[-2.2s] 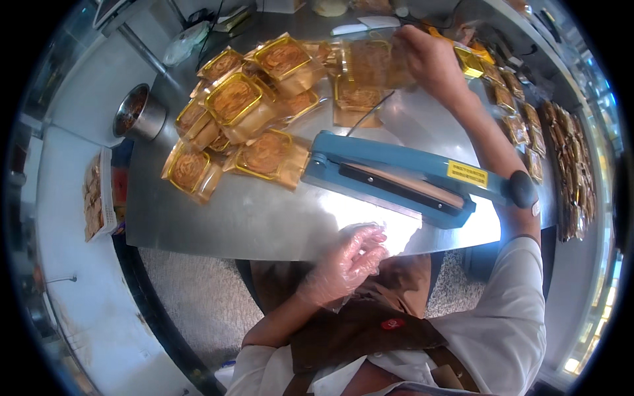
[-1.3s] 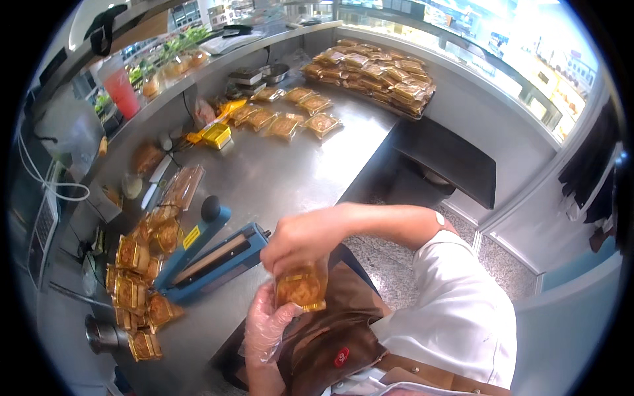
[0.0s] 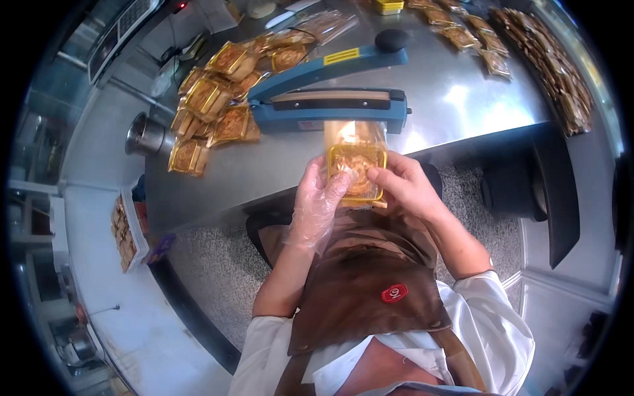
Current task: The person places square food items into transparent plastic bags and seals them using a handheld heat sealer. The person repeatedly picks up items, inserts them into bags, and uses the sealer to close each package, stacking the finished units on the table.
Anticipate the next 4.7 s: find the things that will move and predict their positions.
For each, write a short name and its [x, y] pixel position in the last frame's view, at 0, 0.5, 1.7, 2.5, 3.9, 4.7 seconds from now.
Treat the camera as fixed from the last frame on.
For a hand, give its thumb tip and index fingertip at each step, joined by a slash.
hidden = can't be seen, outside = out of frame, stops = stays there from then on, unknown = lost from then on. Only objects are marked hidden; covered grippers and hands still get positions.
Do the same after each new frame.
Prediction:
square mooncake in a clear bag: [357, 170] [348, 117] [350, 124] [348, 131] [374, 156] [472, 60]
left hand: [350, 173]/[339, 152] [343, 136]/[347, 126] [341, 137]/[342, 125] [337, 144]/[338, 129] [369, 171]/[370, 157] [382, 170]/[376, 146]
right hand: [372, 169]/[369, 171] [367, 116]/[363, 131] [407, 79]/[401, 70] [409, 93]/[402, 80] [414, 158]/[411, 146] [457, 86]/[450, 87]

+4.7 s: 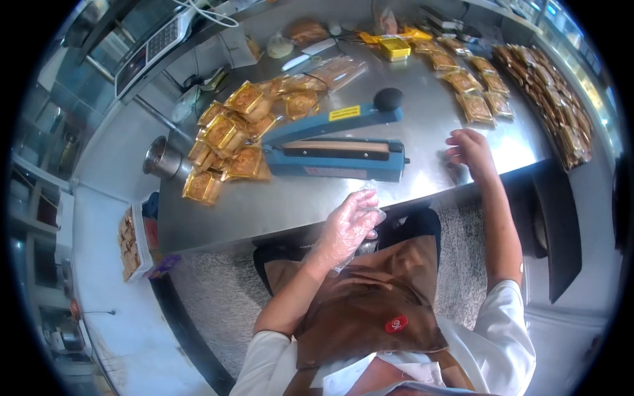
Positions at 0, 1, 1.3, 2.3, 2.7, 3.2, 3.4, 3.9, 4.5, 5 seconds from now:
square mooncake in a clear bag: [301, 103] [340, 99] [427, 90] [377, 232] [358, 186] [340, 165] [337, 164] [338, 163] [339, 163] [350, 167]
left hand: [377, 216]/[374, 193] [367, 211]/[369, 201] [363, 206]/[366, 197] [371, 220]/[372, 204] [354, 200]/[353, 178] [346, 186]/[347, 170] [345, 186]/[345, 170] [345, 185]/[346, 169] [344, 191]/[344, 174] [338, 189]/[337, 171]
right hand: [456, 133]/[451, 134] [378, 98]/[377, 94] [448, 85]/[446, 79] [400, 210]/[399, 200] [376, 165]/[376, 180] [370, 175]/[370, 148] [396, 159]/[396, 138] [407, 124]/[399, 113] [406, 141]/[400, 131] [403, 142]/[395, 132]

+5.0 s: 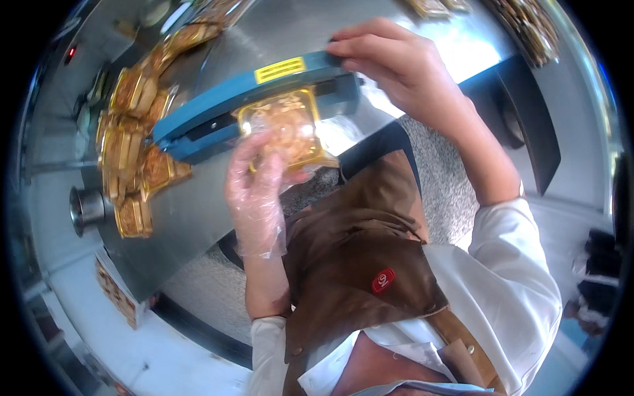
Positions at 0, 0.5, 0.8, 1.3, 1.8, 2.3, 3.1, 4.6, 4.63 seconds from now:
square mooncake in a clear bag: [281, 132] [284, 133] [294, 144] [414, 194] [472, 41] [463, 26] stops
square mooncake in a clear bag: [161, 169] [161, 169] [161, 169] [161, 169] [161, 169] [161, 169] [166, 181] [269, 235] [277, 234]
left hand: [276, 156]/[265, 132] [270, 145]/[261, 126] [276, 153]/[268, 133] [365, 186]/[363, 160] [348, 183]/[326, 148] [203, 187]/[184, 176] [195, 206]/[169, 188] [265, 234]/[254, 182] [274, 234]/[270, 181]
right hand: [350, 60]/[334, 50] [342, 55]/[330, 44] [344, 45]/[328, 26] [391, 165]/[379, 161] [455, 36]/[450, 46] [463, 42]/[457, 41] [320, 170]/[313, 164] [275, 216]/[267, 211] [282, 215]/[273, 211]

